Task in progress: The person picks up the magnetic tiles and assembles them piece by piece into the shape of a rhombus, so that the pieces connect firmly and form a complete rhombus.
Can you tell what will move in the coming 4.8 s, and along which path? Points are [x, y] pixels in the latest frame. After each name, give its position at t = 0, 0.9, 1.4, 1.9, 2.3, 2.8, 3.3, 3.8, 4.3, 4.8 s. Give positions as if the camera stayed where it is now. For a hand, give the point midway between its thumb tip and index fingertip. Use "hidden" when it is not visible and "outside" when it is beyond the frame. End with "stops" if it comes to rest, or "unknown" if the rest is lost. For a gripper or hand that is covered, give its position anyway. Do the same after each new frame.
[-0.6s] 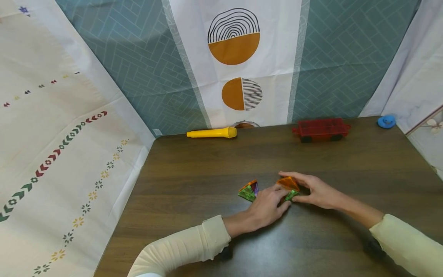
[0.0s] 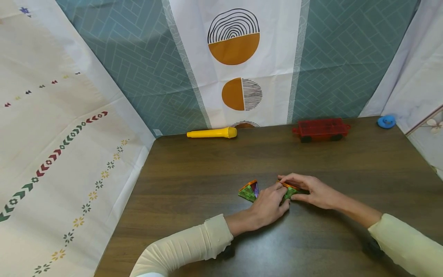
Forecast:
left hand: [286, 201] [287, 201] [286, 201] [287, 200] [288, 200] [288, 201] [288, 200] [282, 195] [251, 183] [246, 188]

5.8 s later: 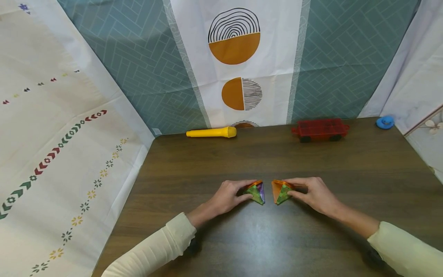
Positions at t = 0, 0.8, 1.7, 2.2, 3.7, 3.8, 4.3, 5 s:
left hand: [253, 190] [257, 188] [258, 190] [259, 190] [259, 191] [260, 191] [264, 192] [264, 191]
right hand: [285, 189] [280, 189] [279, 190] [277, 189] [268, 191] stops

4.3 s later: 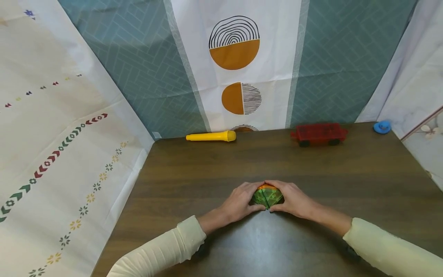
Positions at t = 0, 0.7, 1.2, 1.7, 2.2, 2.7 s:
right hand: [265, 196] [265, 195] [271, 193] [270, 193] [272, 192] [274, 192]

